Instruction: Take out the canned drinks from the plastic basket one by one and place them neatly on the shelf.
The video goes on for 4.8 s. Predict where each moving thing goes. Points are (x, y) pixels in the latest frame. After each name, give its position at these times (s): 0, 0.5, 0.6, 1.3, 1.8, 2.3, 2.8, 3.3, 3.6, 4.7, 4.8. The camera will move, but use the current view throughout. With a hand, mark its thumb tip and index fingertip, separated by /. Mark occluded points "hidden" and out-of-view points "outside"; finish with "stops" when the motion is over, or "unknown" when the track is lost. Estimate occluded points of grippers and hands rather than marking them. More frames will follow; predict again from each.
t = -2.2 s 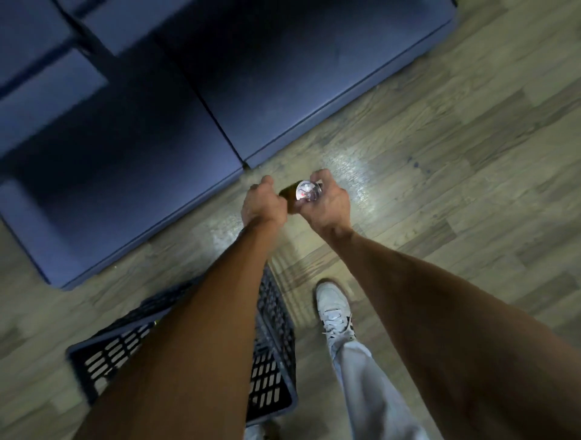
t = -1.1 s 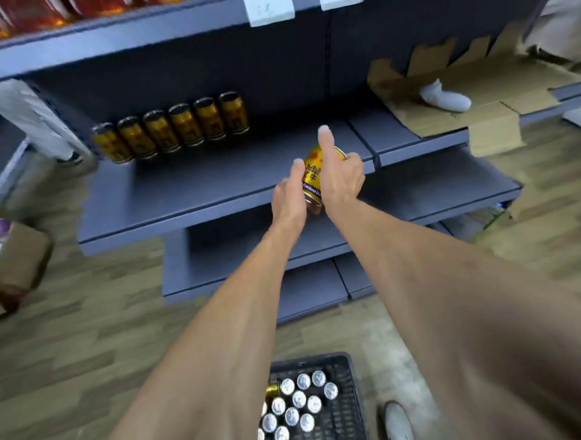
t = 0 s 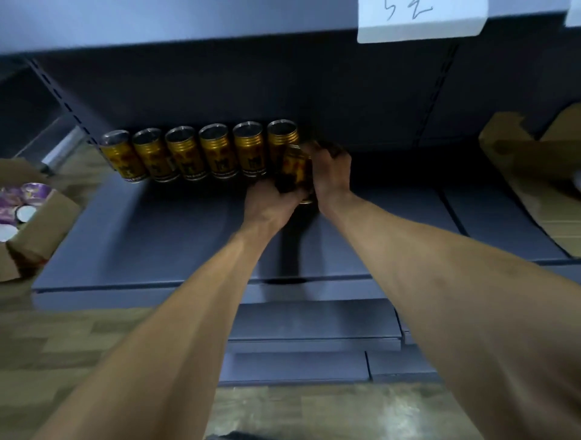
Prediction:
gold Red Bull can: (298, 171) (289, 161) (287, 161) (300, 159) stops
left hand: (307, 187)/(299, 183) (294, 177)/(276, 160) (295, 176)/(275, 158) (258, 169)/(243, 162) (236, 266)/(225, 223) outside/(226, 423) outside outside outside outside outside
right hand: (299, 142)/(305, 144) (291, 149)/(295, 143) (294, 150)/(292, 146) (327, 160)/(322, 163) (289, 266)/(318, 235) (282, 420)/(292, 389) outside outside outside outside outside

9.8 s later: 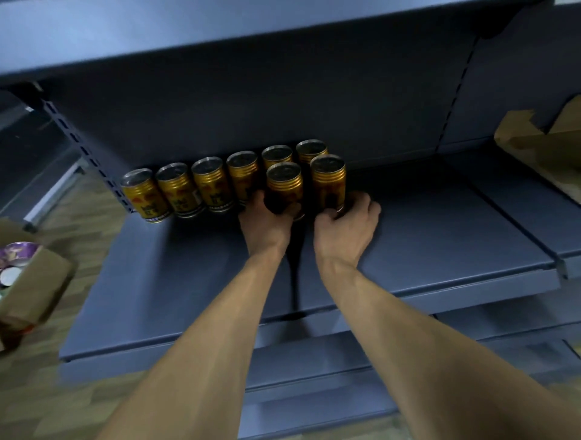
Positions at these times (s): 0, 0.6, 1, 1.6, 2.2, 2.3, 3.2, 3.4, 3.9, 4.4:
left hand: (298, 201)/(277, 196) (296, 201)/(279, 192) (292, 203)/(275, 192) (272, 346)/(263, 324) outside outside outside outside outside outside
right hand: (332, 216)/(344, 198) (329, 205)/(343, 179) (311, 208)/(337, 177) (327, 344)/(327, 335) outside outside outside outside outside outside

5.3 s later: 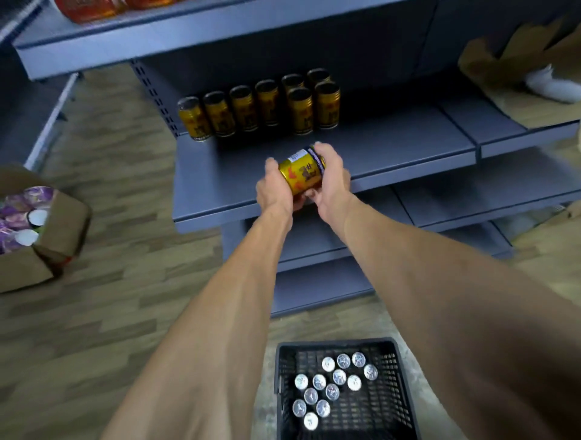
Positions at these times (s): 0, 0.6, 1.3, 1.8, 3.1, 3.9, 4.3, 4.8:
gold Red Bull can: (301, 170) (284, 151) (262, 141) (253, 142) (274, 113) stops
left hand: (272, 160)/(290, 176) (272, 137)/(274, 156) (257, 140)/(253, 136) (256, 153)/(252, 142) (281, 127)/(266, 124) (276, 219)/(274, 217) (323, 322)/(304, 298) (311, 402)/(309, 380)
right hand: (312, 146)/(308, 162) (293, 119)/(292, 139) (280, 148)/(273, 155) (277, 151)/(265, 150) (285, 143)/(279, 128) (325, 224)/(329, 221) (345, 329)/(358, 304) (346, 394)/(348, 391)

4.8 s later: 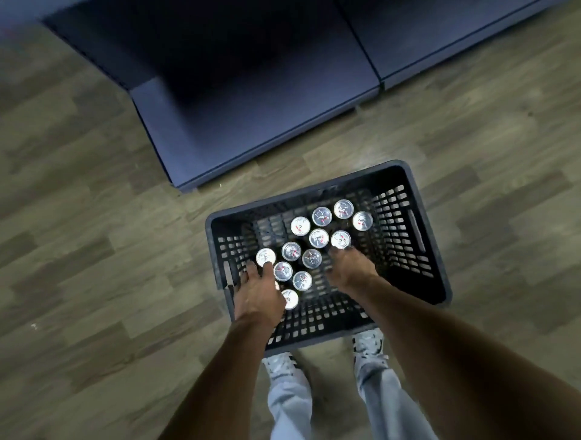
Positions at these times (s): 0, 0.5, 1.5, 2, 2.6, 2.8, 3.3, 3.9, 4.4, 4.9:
gold Red Bull can: (302, 280) (302, 280) (296, 279) (301, 10) hidden hidden hidden hidden hidden hidden
left hand: (275, 291)/(266, 261) (269, 260)/(262, 239) (268, 275)/(266, 257) (209, 36)/(210, 77) unknown
right hand: (331, 264)/(334, 257) (301, 269)/(300, 259) (291, 278)/(304, 267) (245, 41)/(298, 47) unknown

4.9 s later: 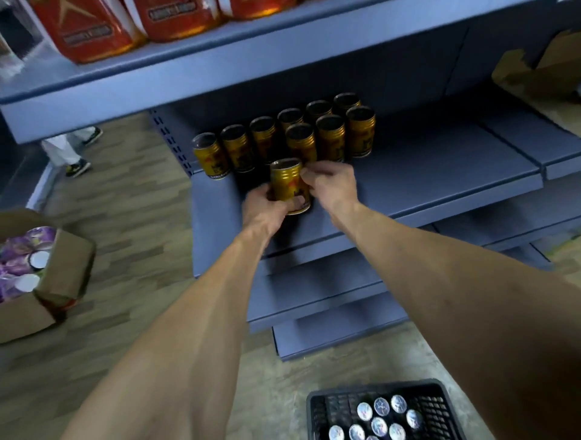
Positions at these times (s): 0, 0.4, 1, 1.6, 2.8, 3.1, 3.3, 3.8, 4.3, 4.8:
gold Red Bull can: (290, 185) (266, 169) (269, 156) (270, 158) hidden hidden hidden hidden hidden hidden
gold Red Bull can: (397, 432) (397, 432) (397, 432) (397, 432) (397, 432) (397, 432) (397, 432) (397, 432) (403, 427) (420, 369)
left hand: (310, 200)/(291, 188) (276, 182)/(263, 173) (283, 169)/(264, 161) (280, 189)/(260, 173) outside/(354, 413) (378, 438)/(373, 412) (388, 432)/(386, 409) (377, 433)/(373, 411) (378, 431)/(377, 409) (405, 357)/(413, 377)
right hand: (298, 172)/(297, 170) (281, 178)/(283, 173) (294, 184)/(284, 175) (323, 189)/(318, 176) outside outside/(426, 438) outside/(430, 430) outside/(403, 420) (401, 428)/(404, 418) (438, 376)/(432, 353)

